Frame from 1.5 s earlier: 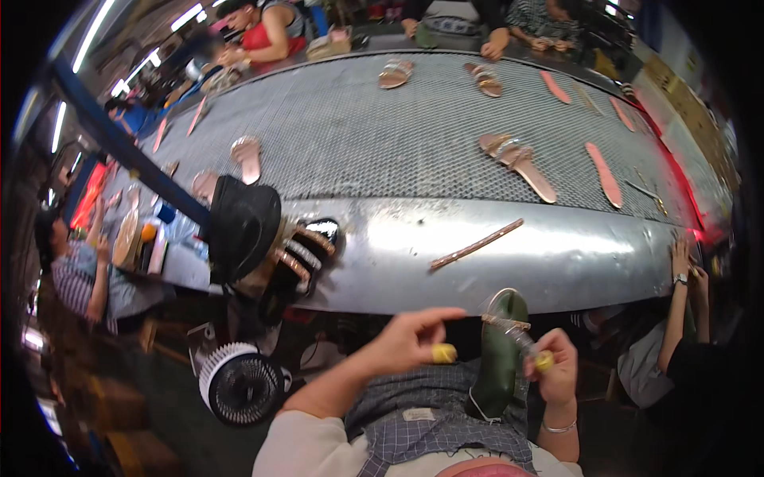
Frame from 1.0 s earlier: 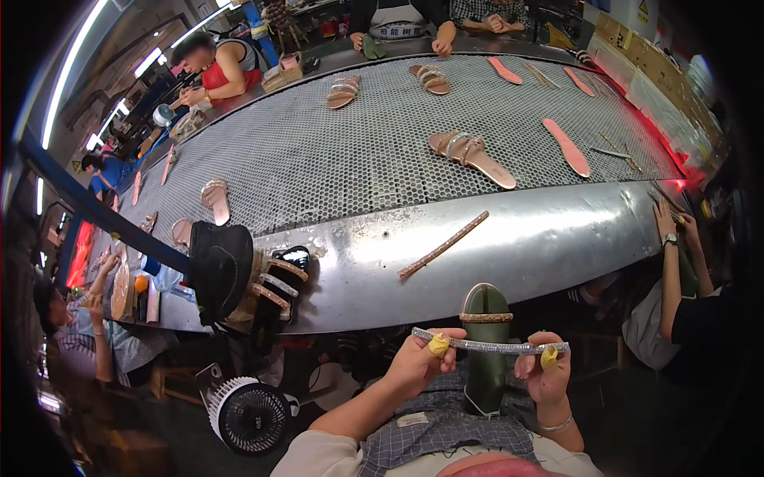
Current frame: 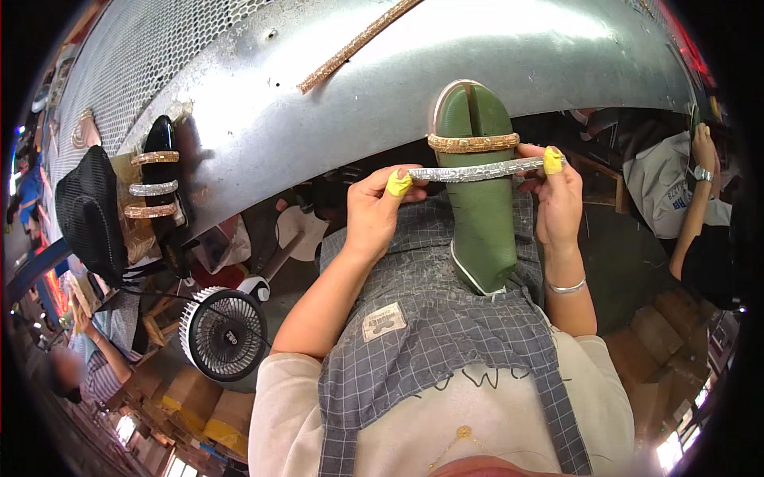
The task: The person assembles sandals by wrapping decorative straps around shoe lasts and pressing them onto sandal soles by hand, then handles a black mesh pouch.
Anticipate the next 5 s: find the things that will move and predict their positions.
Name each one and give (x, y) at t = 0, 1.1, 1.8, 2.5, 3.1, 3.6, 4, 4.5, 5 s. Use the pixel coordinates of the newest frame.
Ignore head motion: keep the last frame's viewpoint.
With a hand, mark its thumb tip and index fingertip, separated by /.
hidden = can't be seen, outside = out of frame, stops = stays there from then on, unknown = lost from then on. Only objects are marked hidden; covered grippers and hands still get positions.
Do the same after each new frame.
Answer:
green shoe last: (480, 191) (541, 230) (442, 236) (431, 314) (467, 182) (476, 176) (476, 176) (525, 222) (532, 236)
pink sandal sole with gold strap: (442, 107) (531, 195) (463, 186) (469, 301) (432, 84) (435, 89) (435, 89) (508, 182) (513, 199)
silver rhinestone strap: (477, 173) (542, 261) (458, 223) (475, 363) (465, 153) (474, 154) (474, 154) (537, 184) (545, 195)
rose-gold rhinestone strap: (358, 43) (358, 43) (358, 43) (358, 43) (374, 29) (525, 228) (479, 185) (529, 218) (534, 229)
left hand: (403, 172)/(417, 167) (514, 242)/(500, 163) (398, 123)/(397, 102) (424, 300)/(452, 246) (369, 36)/(364, 20) (428, 253)/(438, 228) (412, 185)/(423, 182) (482, 213)/(483, 208) (494, 222)/(495, 214)
right hand: (553, 153)/(523, 147) (531, 184)/(503, 181) (515, 213)/(499, 208) (491, 337)/(414, 274) (506, 174)/(502, 149) (616, 208)/(576, 192) (557, 159)/(527, 152) (508, 205)/(487, 181) (513, 216)/(498, 192)

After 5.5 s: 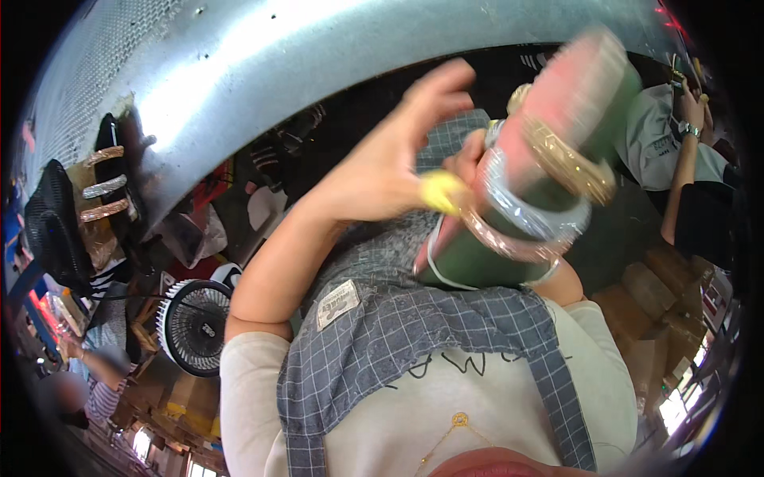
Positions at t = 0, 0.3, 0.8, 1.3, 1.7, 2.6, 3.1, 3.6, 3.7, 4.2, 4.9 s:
green shoe last: (525, 203) (373, 190) (367, 210) (299, 272) (284, 255) (349, 131) outside outside outside outside outside
pink sandal sole with gold strap: (513, 155) (398, 119) (377, 149) (350, 199) (353, 226) hidden outside hidden hidden hidden hidden
silver rhinestone strap: (534, 217) (370, 160) (358, 190) (405, 288) (406, 306) hidden hidden hidden hidden hidden hidden
rose-gold rhinestone strap: (507, 244) (393, 188) (382, 219) (436, 298) (438, 304) outside hidden hidden hidden hidden hidden
left hand: (463, 197)/(446, 67) (264, 74)/(301, 40) (209, 131)/(275, 84) (325, 98)/(364, 84) (284, 157)/(346, 166) (43, 184)/outside unknown
right hand: (497, 143)/(468, 138) (481, 154)/(456, 162) (450, 185)/(444, 190) (429, 290)/(363, 225) (423, 259)/(380, 203) (435, 253)/(360, 93) (559, 85)/(572, 16) (576, 23)/outside (573, 21)/outside (580, 18)/outside (579, 9)/outside

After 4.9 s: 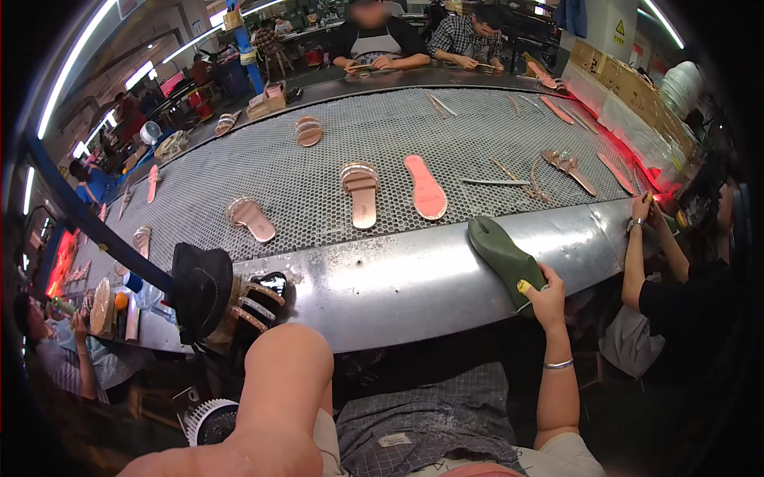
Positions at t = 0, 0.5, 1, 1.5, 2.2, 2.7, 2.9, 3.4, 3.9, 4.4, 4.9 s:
green shoe last: (506, 259) (517, 260) (527, 263) (524, 256) (531, 259) (535, 256) (540, 255) (542, 256) (538, 256) (547, 282) (477, 298)
pink sandal sole: (425, 187) (425, 187) (425, 187) (425, 187) (425, 187) (425, 187) (425, 187) (414, 177) (399, 170) (490, 350) (481, 332)
right hand: (526, 284)/(534, 265) (533, 281)/(541, 264) (540, 281)/(547, 265) (540, 275)/(546, 258) (550, 277)/(553, 259) (555, 276)/(558, 258) (560, 278)/(561, 260) (564, 281)/(566, 262) (562, 280)/(564, 263) (565, 328)/(568, 294) (513, 363)/(514, 319)

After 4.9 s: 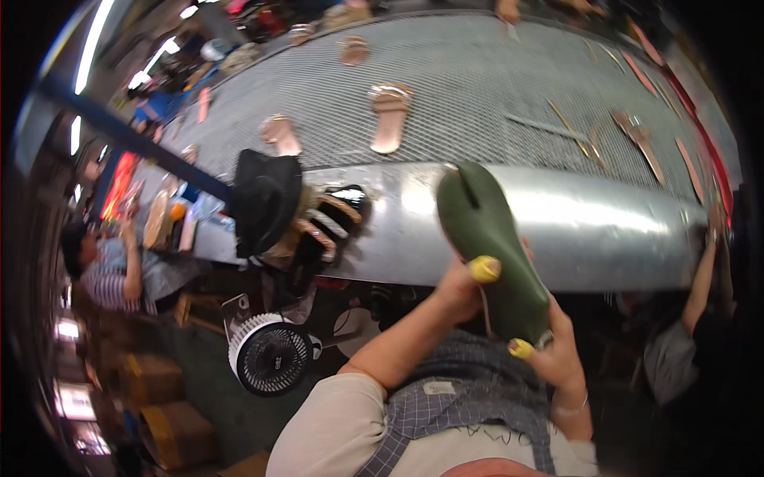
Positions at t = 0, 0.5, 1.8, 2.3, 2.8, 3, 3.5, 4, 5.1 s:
green shoe last: (494, 256) (493, 233) (516, 192) (523, 194) (554, 315) (541, 336) (541, 333) (534, 322) (537, 334)
pink sandal sole: (480, 298) (486, 274) (479, 146) (482, 151) (535, 262) (530, 285) (532, 284) (523, 277) (529, 281)
gold rhinestone strap: (567, 126) (567, 126) (564, 114) (618, 173) (623, 205) (612, 205) (642, 212) (524, 342) (548, 315)
silver rhinestone strap: (546, 126) (546, 126) (555, 109) (581, 144) (610, 195) (604, 228) stops
rose-gold rhinestone strap: (596, 142) (596, 142) (575, 113) (623, 172) (634, 202) (634, 201) (639, 203) (634, 236) (634, 236)
left hand: (492, 261)/(510, 234) (448, 178)/(504, 182) (499, 166)/(522, 171) (510, 162)/(529, 169) (547, 320)/(578, 303) (533, 327)/(560, 325) (533, 327)/(563, 323) (522, 327)/(542, 326) (504, 310)/(515, 304)
right hand: (513, 339)/(532, 290) (528, 263)/(524, 248) (572, 138)/(576, 132) (632, 214)/(631, 198) (636, 229)/(637, 218) (624, 237)/(623, 225) (644, 232)/(648, 228) (529, 361)/(532, 350) (586, 335)/(583, 333)

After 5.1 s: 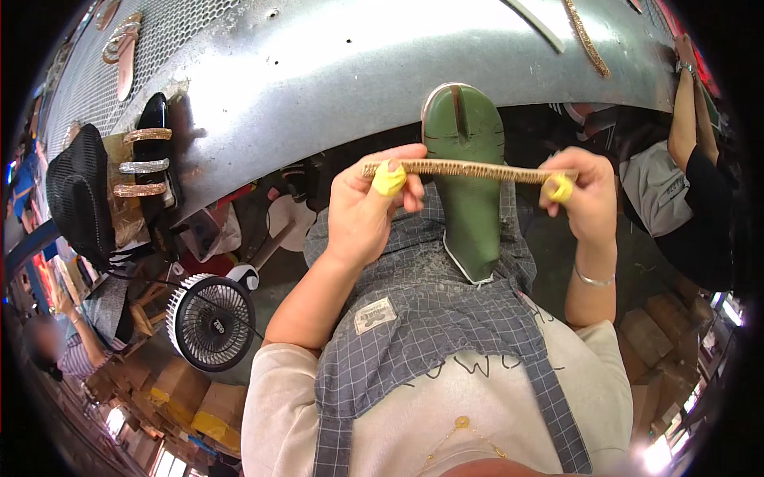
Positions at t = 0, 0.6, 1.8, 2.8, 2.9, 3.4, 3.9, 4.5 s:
green shoe last: (467, 185) (467, 185) (506, 212) (433, 213) (432, 214) (443, 284) (455, 182) (458, 173)
pink sandal sole: (427, 110) (427, 110) (483, 182) (478, 188) (477, 189) (476, 271) (427, 77) (409, 85)
gold rhinestone strap: (468, 169) (468, 156) (505, 189) (433, 175) (431, 177) (476, 317) (457, 129) (450, 128)
silver rhinestone strap: (535, 23) (535, 23) (535, 23) (535, 23) (535, 23) (535, 23) outside (515, 172)
left hand: (400, 165)/(417, 150) (403, 146)/(417, 141) (463, 170)/(467, 176) (420, 107)/(412, 120) (418, 109)/(412, 122) (465, 284)/(468, 238) (446, 83)/(441, 54) (389, 204)/(407, 177)
right hand: (547, 177)/(541, 174) (531, 137)/(517, 135) (522, 141)/(502, 136) (504, 149)/(493, 165) (503, 153)/(493, 170) (504, 282)/(396, 238) (546, 45)/(551, 32) (612, 171)/(577, 141)

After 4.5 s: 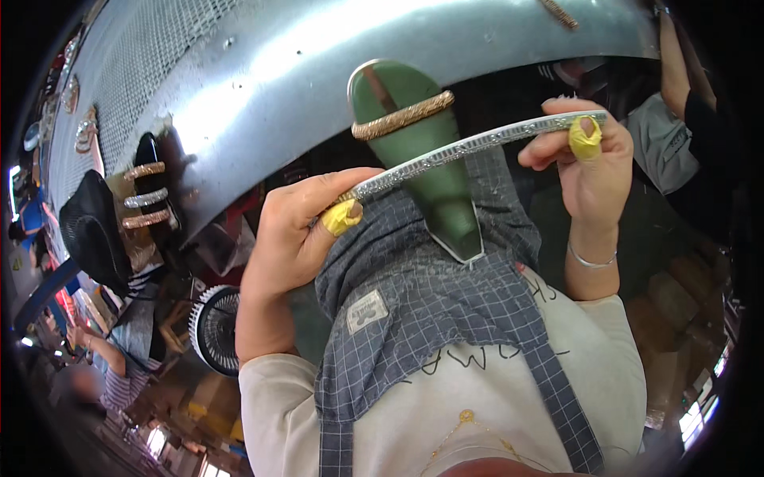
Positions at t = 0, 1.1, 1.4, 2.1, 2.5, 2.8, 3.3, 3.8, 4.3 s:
green shoe last: (420, 157) (485, 192) (489, 193) (370, 217) (365, 226) (343, 245) (412, 182) (410, 170) (410, 170)
pink sandal sole: (355, 83) (451, 159) (459, 162) (417, 172) (399, 176) (360, 211) (351, 142) (344, 92) (344, 92)
gold rhinestone strap: (403, 116) (496, 116) (499, 118) (356, 168) (343, 182) (369, 272) (408, 122) (388, 119) (388, 119)
silver rhinestone strap: (468, 145) (485, 173) (490, 171) (379, 205) (368, 210) (390, 292) (408, 150) (397, 146) (397, 146)
rose-gold rhinestone strap: (559, 13) (559, 13) (559, 13) hidden hidden hidden outside (371, 207) (422, 196)
left hand: (358, 199)/(370, 170) (421, 176)/(423, 168) (432, 169)/(436, 167) (273, 125)/(288, 89) (269, 146)/(288, 124) (250, 207)/(295, 157) (375, 83)/(368, 67) (284, 224)/(311, 200) (376, 196)/(384, 202)
right hand: (581, 124)/(541, 100) (480, 154)/(455, 147) (476, 166)/(455, 150) (445, 177)/(438, 182) (426, 176)/(420, 183) (412, 264)/(352, 227) (545, 12)/(554, 3) (497, 192)/(505, 198) (486, 161)/(462, 161)

